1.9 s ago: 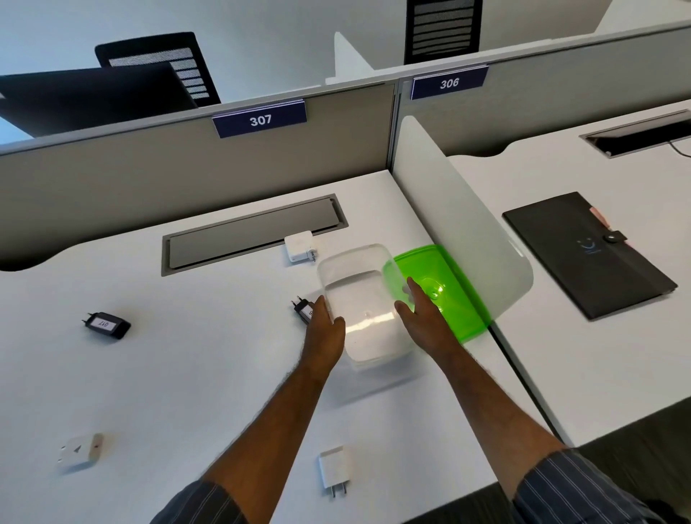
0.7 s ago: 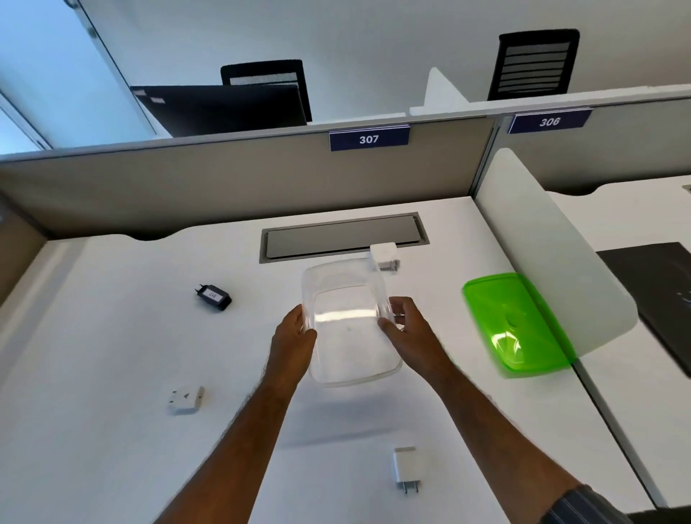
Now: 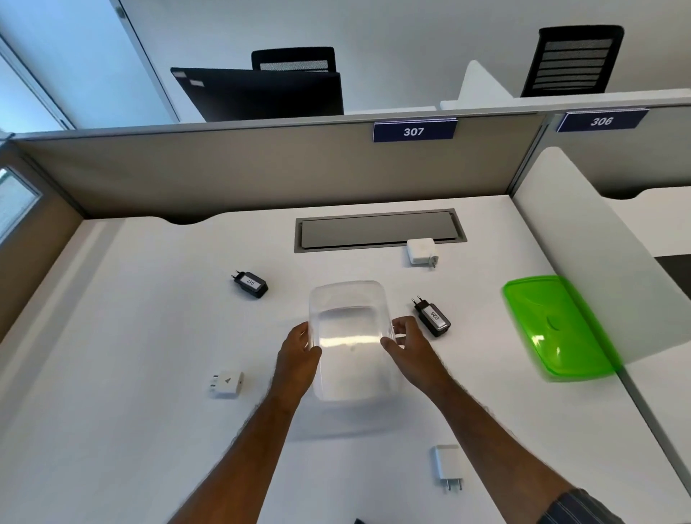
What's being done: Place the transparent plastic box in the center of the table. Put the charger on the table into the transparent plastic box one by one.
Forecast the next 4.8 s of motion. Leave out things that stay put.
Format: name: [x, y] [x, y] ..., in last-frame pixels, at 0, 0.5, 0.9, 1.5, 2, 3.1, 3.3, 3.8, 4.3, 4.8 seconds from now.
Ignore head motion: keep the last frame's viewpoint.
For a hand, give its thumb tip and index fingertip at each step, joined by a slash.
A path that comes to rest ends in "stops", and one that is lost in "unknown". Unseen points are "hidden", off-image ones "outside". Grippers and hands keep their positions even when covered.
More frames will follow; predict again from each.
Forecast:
large white square charger: [421, 251] [421, 251] [421, 251] [419, 247] [418, 249] [339, 302] [330, 315] stops
left hand: [321, 348]/[314, 325] [302, 329]/[297, 318] [293, 332]/[279, 314] [289, 333]/[273, 313] stops
right hand: [384, 339]/[392, 328] [390, 314]/[399, 313] [402, 279]/[410, 274] [404, 256]/[431, 243] [407, 258]/[428, 239] [342, 324]/[342, 293] [339, 335]/[334, 308] [347, 336]/[331, 315] [353, 307]/[350, 288] [418, 318]/[422, 299]

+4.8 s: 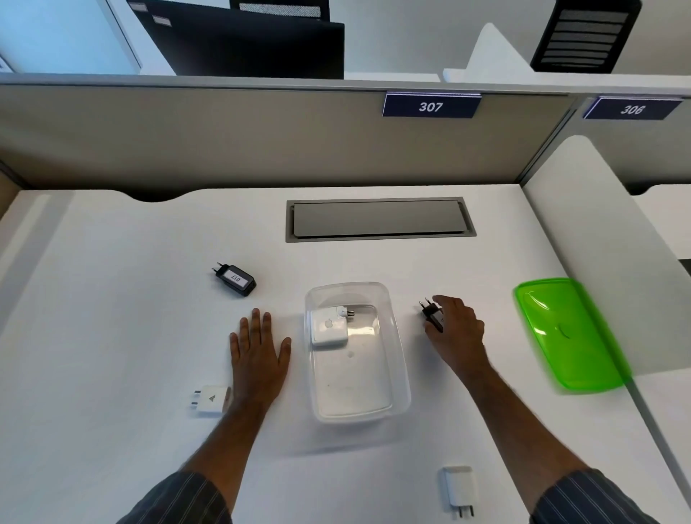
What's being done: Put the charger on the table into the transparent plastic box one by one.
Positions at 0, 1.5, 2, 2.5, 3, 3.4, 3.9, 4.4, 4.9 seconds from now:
black charger with white label: [437, 318] [365, 319] [357, 326] [356, 325] [362, 333] stops
small white charger: [460, 487] [460, 487] [460, 487] [460, 487] [460, 487] [460, 487] [460, 488] [447, 440] [380, 357]
left hand: [284, 340]/[264, 315] [283, 342]/[263, 315] [283, 343]/[261, 316] [283, 342]/[261, 314] [284, 343]/[263, 316] [285, 348]/[264, 322] [291, 364]/[268, 334] [289, 376]/[268, 346] [289, 378]/[267, 347]
right hand: [428, 326]/[433, 304] [357, 330]/[369, 311] [353, 335]/[367, 320] [354, 333]/[362, 322] [362, 340]/[371, 322] [417, 391]/[428, 378] [430, 472]/[458, 452] [430, 446]/[451, 421] [363, 362]/[383, 339]

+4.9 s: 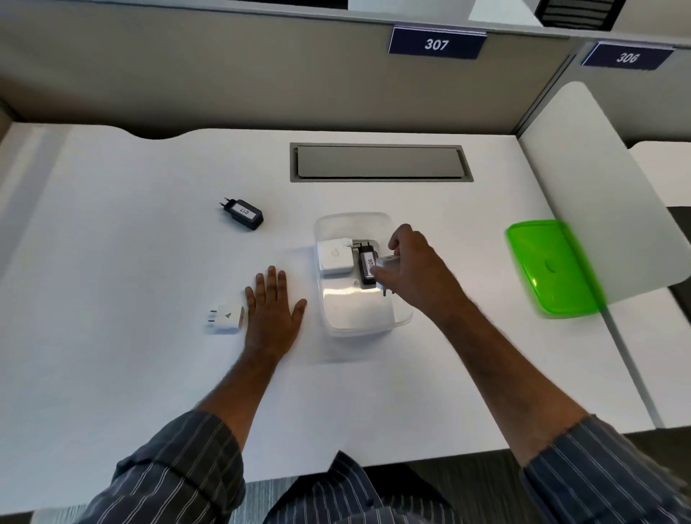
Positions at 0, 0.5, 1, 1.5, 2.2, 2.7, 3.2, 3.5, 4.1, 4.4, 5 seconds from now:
small white charger: [389, 270] [342, 289] [335, 288] stops
white charger with gray logo: [228, 317] [228, 317] [228, 317] [228, 317] [228, 317] [229, 317] [266, 283] [328, 266] [364, 288] [361, 290] [360, 293]
left hand: [299, 301]/[278, 274] [300, 300]/[278, 273] [299, 299]/[278, 273] [297, 298]/[277, 270] [190, 318]/[170, 296] [191, 335]/[167, 313] [219, 325]/[200, 300] [245, 313]/[229, 288] [271, 305]/[251, 278] stops
right hand: [374, 272]/[392, 252] [330, 284]/[347, 273] [326, 277]/[343, 271] [331, 259]/[331, 264] [239, 314]/[243, 297] [231, 329]/[234, 308] [271, 295]/[271, 273] [332, 277]/[330, 259] [380, 295]/[369, 277] [379, 295]/[366, 282] [301, 235]/[305, 225]

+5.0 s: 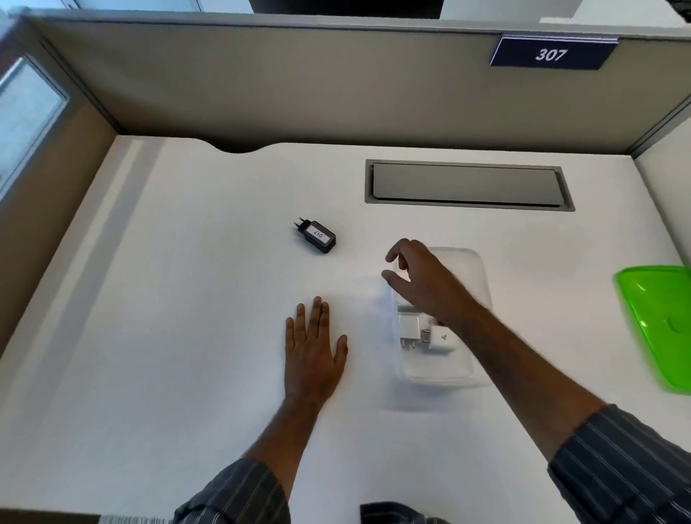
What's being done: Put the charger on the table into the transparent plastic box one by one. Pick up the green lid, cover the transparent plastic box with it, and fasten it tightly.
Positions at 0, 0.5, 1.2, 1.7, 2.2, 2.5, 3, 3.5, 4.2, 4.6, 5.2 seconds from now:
black charger with white label: [317, 236] [316, 232] [317, 232] [361, 253] [437, 312] [439, 343] [433, 361] stops
left hand: [339, 336]/[320, 304] [339, 335]/[320, 305] [339, 334]/[320, 305] [339, 337]/[320, 305] [339, 340]/[321, 307] [339, 340]/[321, 307] [339, 339]/[321, 307] [338, 338]/[322, 305] [416, 301]/[409, 270] [521, 314]/[515, 274] [622, 340]/[617, 301]
right hand: [383, 273]/[388, 262] [319, 246]/[332, 227] [324, 244]/[332, 231] [366, 272]/[370, 252] [444, 335]/[445, 309] [454, 360]/[452, 335] [451, 375]/[444, 350] [460, 370]/[450, 350] [526, 331]/[533, 310] [609, 339]/[621, 318] outside

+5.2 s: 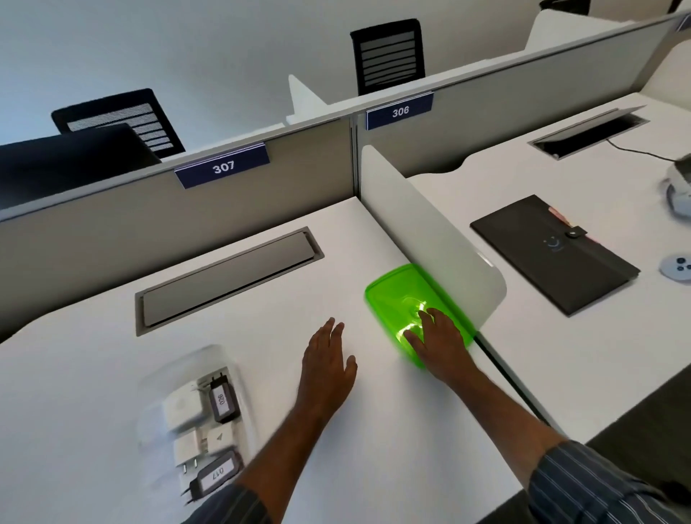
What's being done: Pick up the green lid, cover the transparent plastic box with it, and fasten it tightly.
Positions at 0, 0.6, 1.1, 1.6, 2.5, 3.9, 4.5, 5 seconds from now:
green plastic lid: [418, 313] [412, 315] [412, 314] [397, 311] [267, 327] [178, 427] [210, 417] [210, 413]
left hand: [352, 356]/[340, 326] [402, 335]/[382, 314] [393, 318]/[384, 311] [367, 323]/[366, 306] [205, 366]/[196, 349] [71, 443]/[68, 421] [126, 393]/[135, 386] [132, 388]/[139, 385]
right hand: [409, 334]/[424, 315] [425, 325]/[445, 305] [427, 328]/[441, 308] [417, 317]/[430, 290] [314, 299]/[309, 306] [181, 431]/[189, 398] [207, 419]/[209, 381] [206, 412]/[209, 377]

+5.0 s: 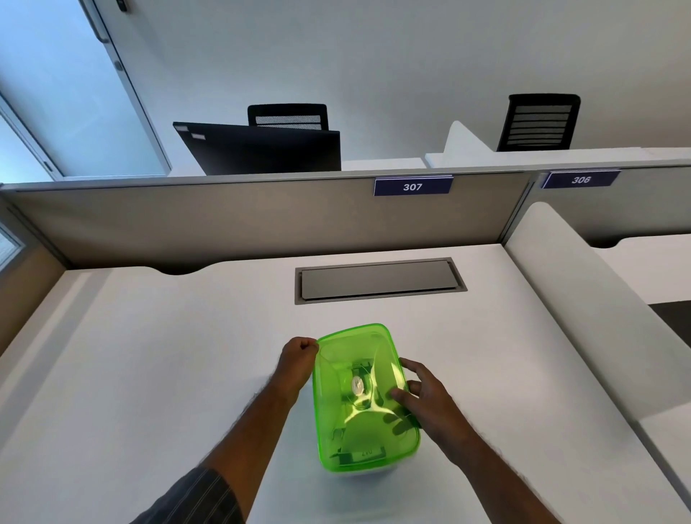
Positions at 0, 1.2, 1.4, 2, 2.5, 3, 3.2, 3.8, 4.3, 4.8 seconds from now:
left hand: [314, 347]/[320, 347] [317, 347]/[320, 345] [318, 347]/[319, 344] [323, 365]/[315, 352] [336, 444]/[318, 457] [337, 459]/[322, 470] [335, 459]/[322, 468] [336, 459]/[323, 471] [341, 458]/[328, 470] [359, 466]/[344, 478]
right hand: [391, 393]/[395, 363] [375, 320]/[382, 336] [375, 323]/[377, 336] [378, 325]/[380, 338] [378, 324]/[380, 338] [378, 324]/[380, 337] [377, 324]/[380, 337] [377, 340]/[389, 349] [401, 408]/[416, 427] [412, 395]/[422, 419]

